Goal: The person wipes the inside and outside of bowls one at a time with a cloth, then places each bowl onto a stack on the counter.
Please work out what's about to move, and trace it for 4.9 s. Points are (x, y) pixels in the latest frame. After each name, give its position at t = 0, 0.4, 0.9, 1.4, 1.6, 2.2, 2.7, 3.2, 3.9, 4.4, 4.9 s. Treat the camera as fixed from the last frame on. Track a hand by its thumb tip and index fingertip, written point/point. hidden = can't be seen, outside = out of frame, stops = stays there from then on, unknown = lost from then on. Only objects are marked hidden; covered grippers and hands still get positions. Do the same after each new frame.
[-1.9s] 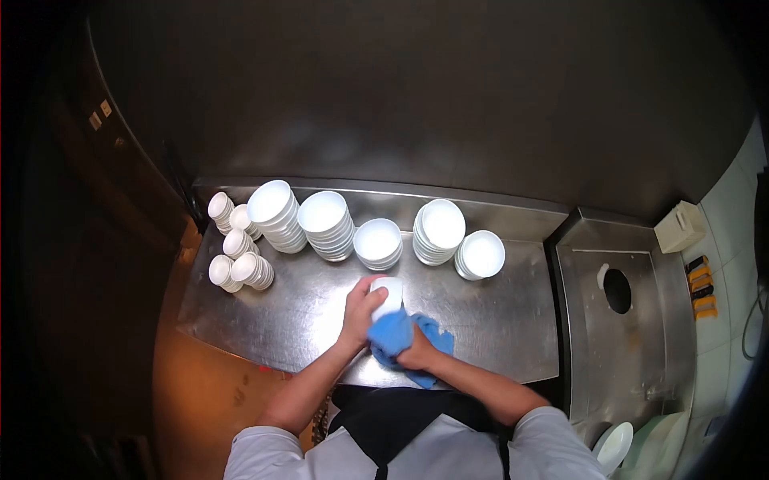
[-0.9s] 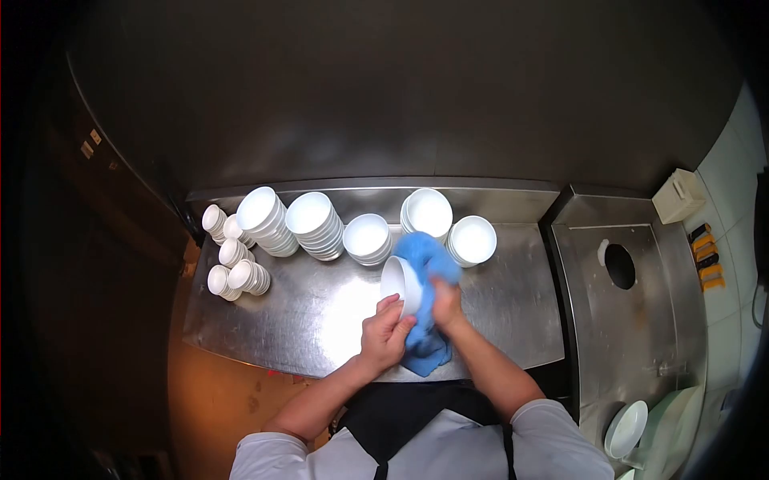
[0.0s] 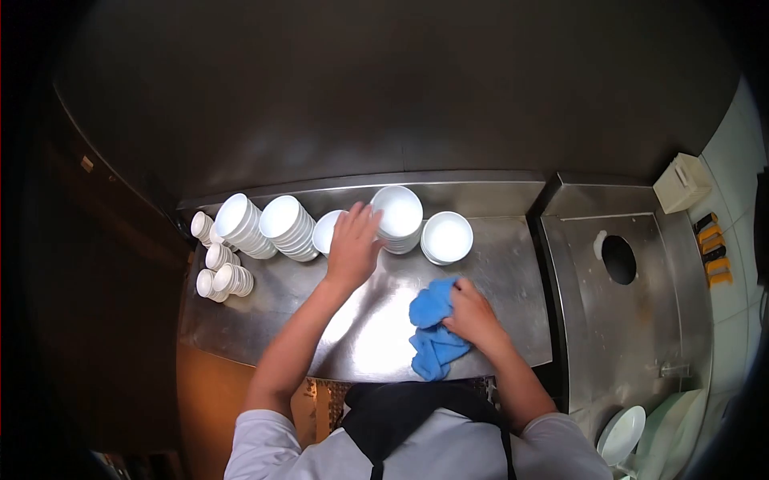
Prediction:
blue cloth: (433, 328) (434, 325) (399, 297) (395, 304) (398, 314) (379, 320) (366, 324) (363, 334) (376, 312) (385, 323) (411, 324)
white bowl: (398, 211) (396, 209) (382, 246) (363, 297) (361, 287) (353, 308) (358, 298) (363, 289) (370, 278) (329, 222) (335, 229)
left hand: (380, 240)/(379, 218) (382, 233)/(383, 231) (399, 303)/(403, 290) (353, 316)/(366, 302) (329, 288)/(336, 267) (339, 281)/(366, 281) (354, 285)/(377, 285) (344, 278)/(358, 275) (359, 294)/(372, 292) (343, 253)/(347, 240) (381, 246)/(381, 222)
right hand: (444, 313)/(447, 293) (443, 315)/(440, 295) (391, 294)/(392, 262) (378, 279)/(367, 266) (386, 267)/(381, 257) (375, 322)/(369, 300) (376, 333)/(360, 317) (356, 345)/(352, 318) (370, 321)/(373, 289) (384, 285)/(378, 280) (428, 287)/(420, 285)

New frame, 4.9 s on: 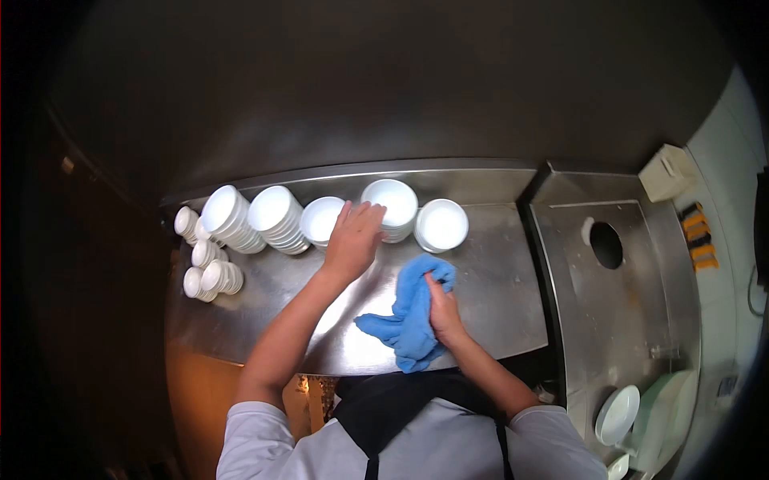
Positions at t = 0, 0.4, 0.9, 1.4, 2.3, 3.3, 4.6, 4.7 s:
blue cloth: (411, 313) (412, 329) (395, 286) (405, 306) (378, 318) (385, 295) (428, 304) (431, 303)
white bowl: (390, 203) (380, 197) (379, 238) (378, 301) (351, 285) (362, 267) (323, 216) (323, 216)
left hand: (379, 235)/(378, 210) (369, 220)/(369, 215) (392, 306)/(389, 279) (366, 318)/(373, 311) (340, 256)/(370, 258) (377, 300)/(377, 285) (379, 221)/(381, 221) (390, 210)/(385, 210)
right hand: (427, 275)/(418, 273) (426, 285)/(415, 282) (388, 288)/(401, 264) (385, 277)/(376, 257) (382, 318)/(357, 287) (371, 269)/(379, 236) (443, 257)/(423, 264) (448, 260)/(432, 263)

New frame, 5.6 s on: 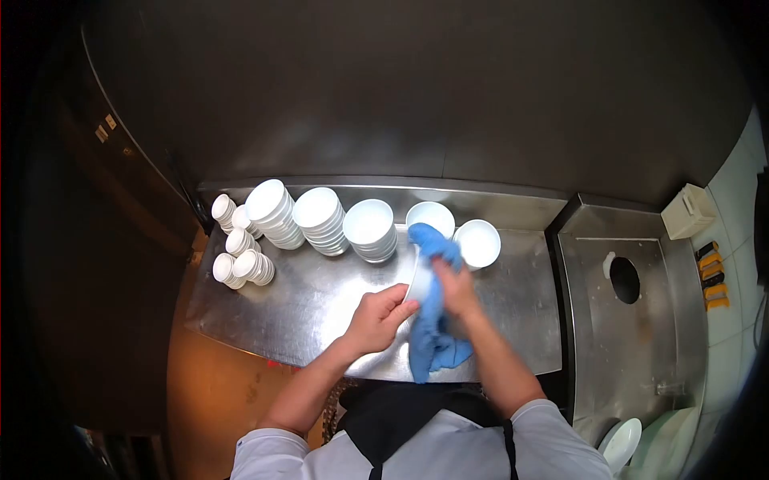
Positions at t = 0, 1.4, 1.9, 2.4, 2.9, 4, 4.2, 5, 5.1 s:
blue cloth: (433, 306) (394, 326) (406, 310) (419, 323) (439, 320) (458, 302) (420, 322) (390, 329) (388, 322)
white bowl: (419, 281) (384, 277) (388, 272) (394, 254) (367, 220) stops
white bowl: (430, 220) (430, 220) (430, 220) (430, 220) (430, 220) (446, 275) (410, 256) (390, 274) (382, 275)
left hand: (412, 301)/(420, 293) (356, 266)/(389, 268) (389, 289)/(396, 280) (401, 292)/(410, 278) (374, 246)/(374, 240) (444, 302)/(445, 300) (416, 282)/(419, 274) (380, 266)/(399, 248) (367, 258)/(399, 252)
right hand: (429, 262)/(427, 248) (387, 312)/(381, 300) (410, 303)/(418, 281) (433, 260)/(413, 263) (469, 279)/(446, 281) (462, 259)/(455, 251) (427, 284)/(425, 276) (390, 320)/(383, 300) (394, 324)/(385, 305)

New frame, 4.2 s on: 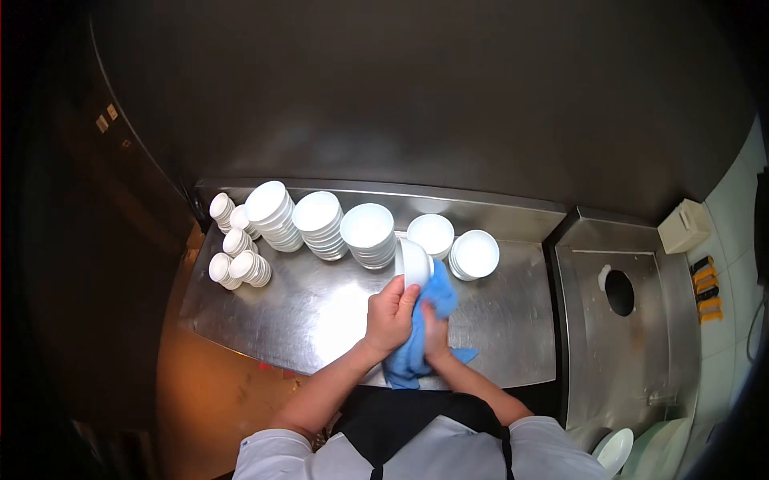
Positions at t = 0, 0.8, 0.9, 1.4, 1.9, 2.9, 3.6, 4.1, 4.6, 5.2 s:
blue cloth: (418, 330) (389, 336) (387, 329) (395, 334) (418, 330) (420, 324) (439, 332) (436, 314) (431, 320) (394, 334)
white bowl: (412, 264) (391, 282) (384, 283) (389, 296) (393, 296) (367, 212) (367, 221) stops
white bowl: (430, 233) (430, 233) (430, 233) (430, 233) (430, 233) (430, 233) (431, 233) (423, 295) (405, 300) (374, 291)
left hand: (417, 290)/(420, 283) (382, 273)/(400, 255) (368, 265)/(400, 260) (383, 273)/(402, 276) (360, 269)/(391, 269) (384, 242)/(386, 228) (441, 253)/(435, 253) (427, 312)/(433, 312) (388, 314)/(403, 306) (360, 269)/(392, 275)
right hand: (426, 293)/(424, 284) (389, 327)/(383, 308) (393, 331)/(385, 312) (396, 328)/(387, 302) (421, 292)/(421, 283) (432, 288)/(424, 285) (465, 295)/(455, 296) (439, 286)/(438, 268) (423, 277)/(414, 266) (401, 327)/(388, 315)

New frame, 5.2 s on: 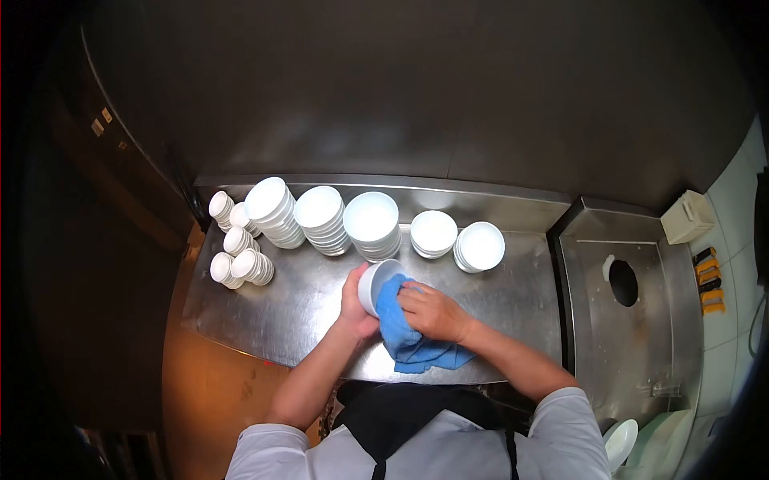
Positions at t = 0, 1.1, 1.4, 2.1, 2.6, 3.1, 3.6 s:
blue cloth: (401, 330) (427, 302) (415, 324) (455, 329) (456, 334) (445, 336) (444, 337)
white bowl: (380, 287) (403, 283) (392, 237) (369, 213) stops
short stack of white bowls: (434, 233) (434, 233) (434, 233) (434, 233) (427, 265) (420, 269) (429, 274)
left hand: (365, 265)/(398, 270) (415, 314)/(420, 305) (406, 277)/(409, 261) (433, 249)/(433, 230) (431, 292)/(425, 292) (434, 287)/(426, 291) (445, 297)/(436, 300)
right hand: (409, 323)/(394, 311) (426, 281)/(418, 266) (435, 267)/(409, 274) (492, 281)/(461, 287) (491, 291)/(463, 297) (468, 290)/(453, 294) (450, 294)/(448, 291)

